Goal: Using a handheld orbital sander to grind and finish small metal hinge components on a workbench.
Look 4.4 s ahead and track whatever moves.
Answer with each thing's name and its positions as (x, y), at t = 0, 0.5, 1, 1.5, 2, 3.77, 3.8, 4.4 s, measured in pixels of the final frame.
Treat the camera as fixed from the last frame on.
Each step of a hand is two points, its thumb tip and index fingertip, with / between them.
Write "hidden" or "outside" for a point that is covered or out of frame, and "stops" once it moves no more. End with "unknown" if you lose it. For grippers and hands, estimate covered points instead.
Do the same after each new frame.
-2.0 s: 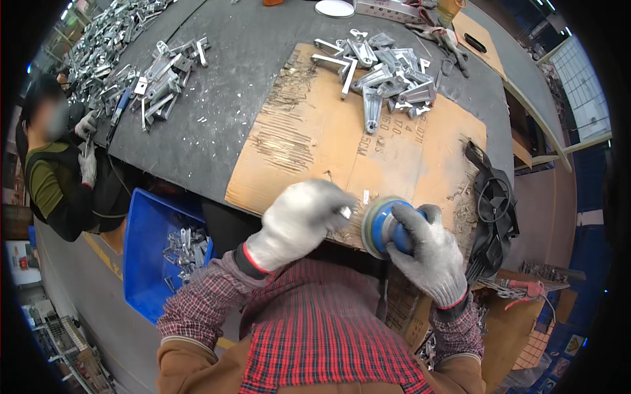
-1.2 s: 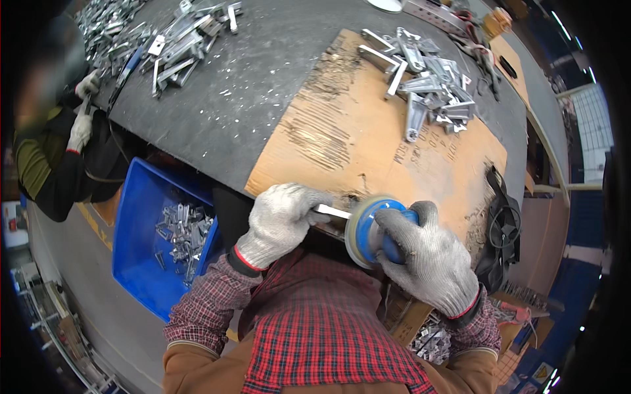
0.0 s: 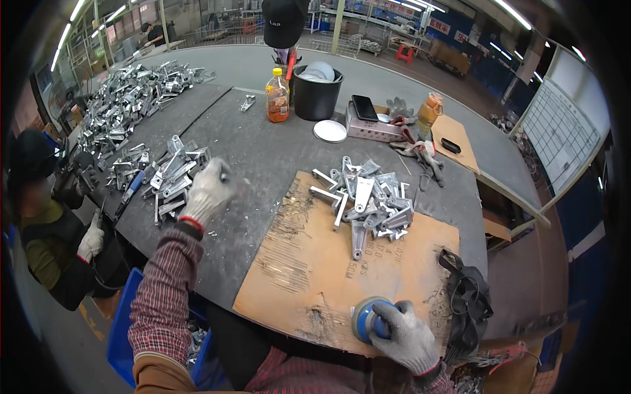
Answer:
blue orbital sander: (375, 321) (377, 313) (336, 337) (332, 334) (357, 309) (373, 313) (367, 313) (354, 341)
L-shaped metal hinge bracket: hidden (301, 330) (319, 335) (319, 344) (319, 341) (319, 314) stops
left hand: (228, 187)/(224, 177) (296, 336)/(297, 331) (317, 341)/(310, 347) (318, 346)/(311, 352) (313, 354)/(314, 341) (311, 313)/(309, 301) (307, 314)/(305, 303) (300, 315)/(303, 303)
right hand: (373, 333)/(378, 309) (381, 324)/(383, 294) (342, 353)/(323, 326) (342, 354)/(323, 326) (362, 325)/(359, 292) (374, 325)/(376, 294) (369, 325)/(370, 294) (364, 366)/(351, 341)

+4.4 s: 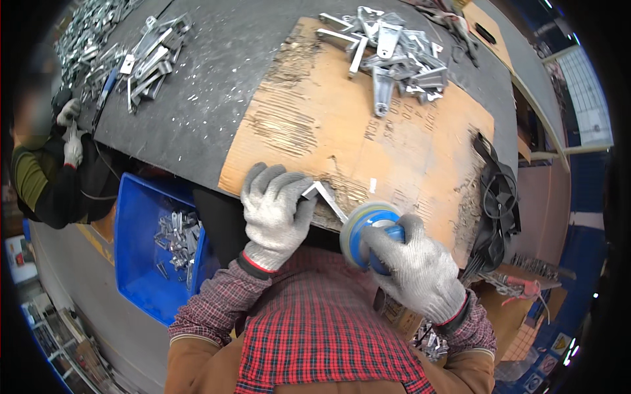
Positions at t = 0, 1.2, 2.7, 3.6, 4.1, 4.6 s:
blue orbital sander: (373, 236) (390, 222) (398, 207) (350, 230) (325, 225) (400, 201)
L-shaped metal hinge bracket: (327, 199) (328, 173) (370, 77) stops
L-shaped metal hinge bracket: hidden hidden (224, 143) (330, 228) (328, 221) (326, 211)
left hand: (306, 196)/(310, 179) (318, 175)/(321, 164) (222, 165)/(221, 150) (330, 234)/(317, 244) (325, 238)/(319, 241) (310, 225)/(312, 195)
right hand: (381, 272)/(369, 236) (391, 244)/(391, 207) (403, 227)/(412, 187) (365, 256)/(345, 217) (339, 253)/(320, 213) (404, 217)/(412, 174)

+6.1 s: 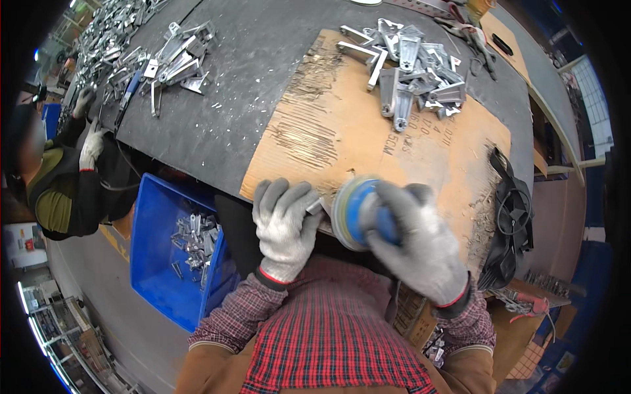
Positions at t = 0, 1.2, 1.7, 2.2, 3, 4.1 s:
blue orbital sander: (365, 214) (335, 222) (403, 228) (421, 211) (407, 224) (351, 207)
L-shaped metal hinge bracket: (320, 206) hidden (363, 96) (380, 77) (405, 50) (405, 50)
L-shaped metal hinge bracket: (156, 98) (156, 98) (156, 98) (157, 94) (340, 236) (338, 237)
left hand: (319, 205)/(311, 191) (312, 219)/(317, 203) (373, 113)/(364, 102) (172, 97)/(156, 100) (333, 244)/(330, 237) (336, 247)/(328, 248)
right hand: (379, 234)/(378, 191) (359, 252)/(337, 209) (408, 248)/(407, 209) (424, 227)/(434, 183) (414, 237)/(426, 189) (364, 236)/(350, 189)

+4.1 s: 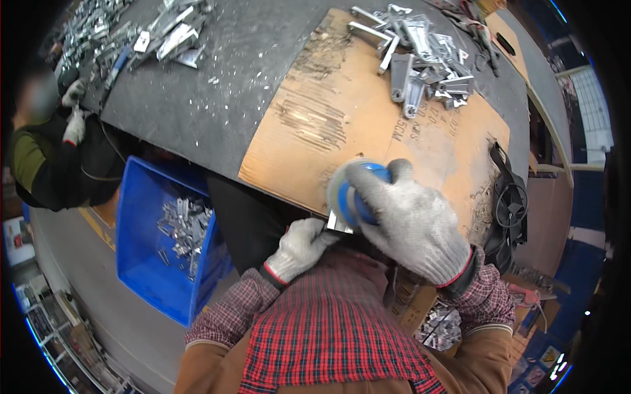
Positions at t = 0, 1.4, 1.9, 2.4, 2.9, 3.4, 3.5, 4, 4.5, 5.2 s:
blue orbital sander: (359, 195) (369, 199) (419, 206) (351, 212) (408, 227) (324, 204) (336, 208) (408, 218) (417, 206) (417, 200)
L-shaped metal hinge bracket: (337, 224) (327, 202) (356, 196) hidden hidden hidden hidden (371, 112) (451, 100) (451, 100)
left hand: (334, 234)/(325, 234) (319, 216)/(326, 187) (343, 196)/(360, 182) (327, 199)/(326, 180) (330, 209)/(356, 197) (313, 204)/(310, 188) (313, 204)/(313, 190) (377, 123)/(369, 110) (186, 57)/(176, 45) (338, 234)/(338, 223)
right hand: (371, 225)/(359, 176) (382, 224)/(373, 182) (421, 223)/(432, 181) (368, 251)/(348, 207) (410, 256)/(406, 217) (347, 239)/(324, 187) (356, 244)/(333, 196) (407, 241)/(407, 200) (418, 223)/(428, 184) (420, 219)/(430, 178)

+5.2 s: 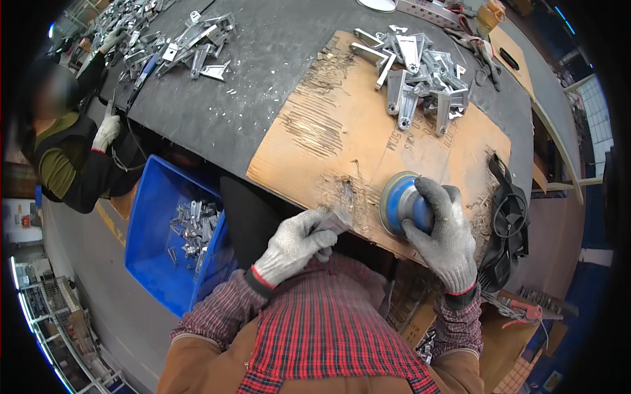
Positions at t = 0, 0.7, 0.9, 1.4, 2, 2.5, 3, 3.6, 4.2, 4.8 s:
blue orbital sander: (408, 205) (355, 227) (373, 218) (359, 181) (368, 216) (368, 206) (410, 201) (335, 204) (402, 230) (345, 209)
L-shaped metal hinge bracket: (333, 222) (338, 227) (347, 232) (329, 222) (332, 212) (331, 211) (342, 205) hidden hidden hidden
left hand: (333, 235)/(335, 227) (339, 234)/(325, 240) (344, 239)/(333, 244) (329, 235)/(324, 234) (321, 228)/(331, 193) (323, 227)/(330, 193) (329, 220)/(339, 186) (327, 199)/(319, 182) (333, 206)/(350, 193) (315, 210)/(319, 195)
right hand: (411, 224)/(420, 183) (368, 257)/(342, 211) (379, 250)/(360, 204) (357, 209)/(352, 170) (381, 239)/(373, 194) (374, 234)/(363, 191) (410, 216)/(415, 178) (350, 235)/(335, 190) (404, 260)/(400, 219) (361, 241)/(344, 197)

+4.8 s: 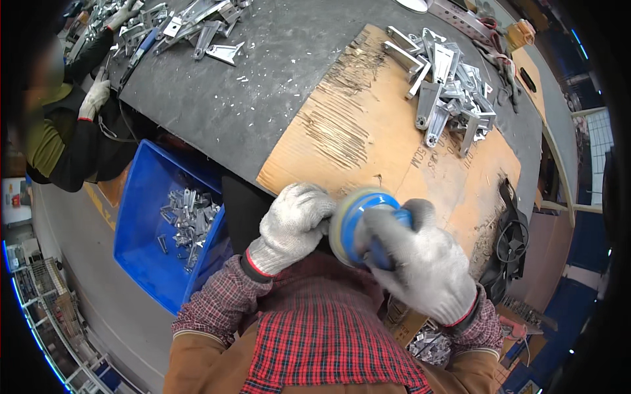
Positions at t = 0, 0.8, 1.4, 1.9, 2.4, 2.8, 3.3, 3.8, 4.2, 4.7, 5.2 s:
blue orbital sander: (368, 230) (426, 235) (419, 231) (427, 219) (365, 245) (378, 237) (353, 218) (429, 226) (389, 217) (383, 212) (427, 226)
L-shaped metal hinge bracket: hidden (423, 77) (444, 60) stops
L-shaped metal hinge bracket: (225, 53) (225, 53) (238, 44) (342, 226) (337, 227) (343, 233) (352, 227) (363, 220) (347, 220) (342, 216) (371, 213)
left hand: (329, 220)/(336, 206) (405, 95)/(410, 69) (234, 42)/(230, 41) (336, 236)/(334, 229) (339, 239)/(324, 241) (347, 241)/(340, 232) (334, 238)/(325, 239) (338, 231)/(348, 196) (335, 232)/(346, 199) (336, 225)/(342, 196) (355, 210)/(365, 196)
right hand: (380, 263)/(369, 219) (423, 250)/(439, 215) (416, 245)/(432, 208) (425, 237)/(438, 197) (376, 277)/(356, 231) (389, 269)/(371, 225) (359, 247)/(349, 203) (431, 238)/(448, 198) (394, 243)/(389, 196) (390, 234)/(389, 194) (428, 241)/(444, 202)

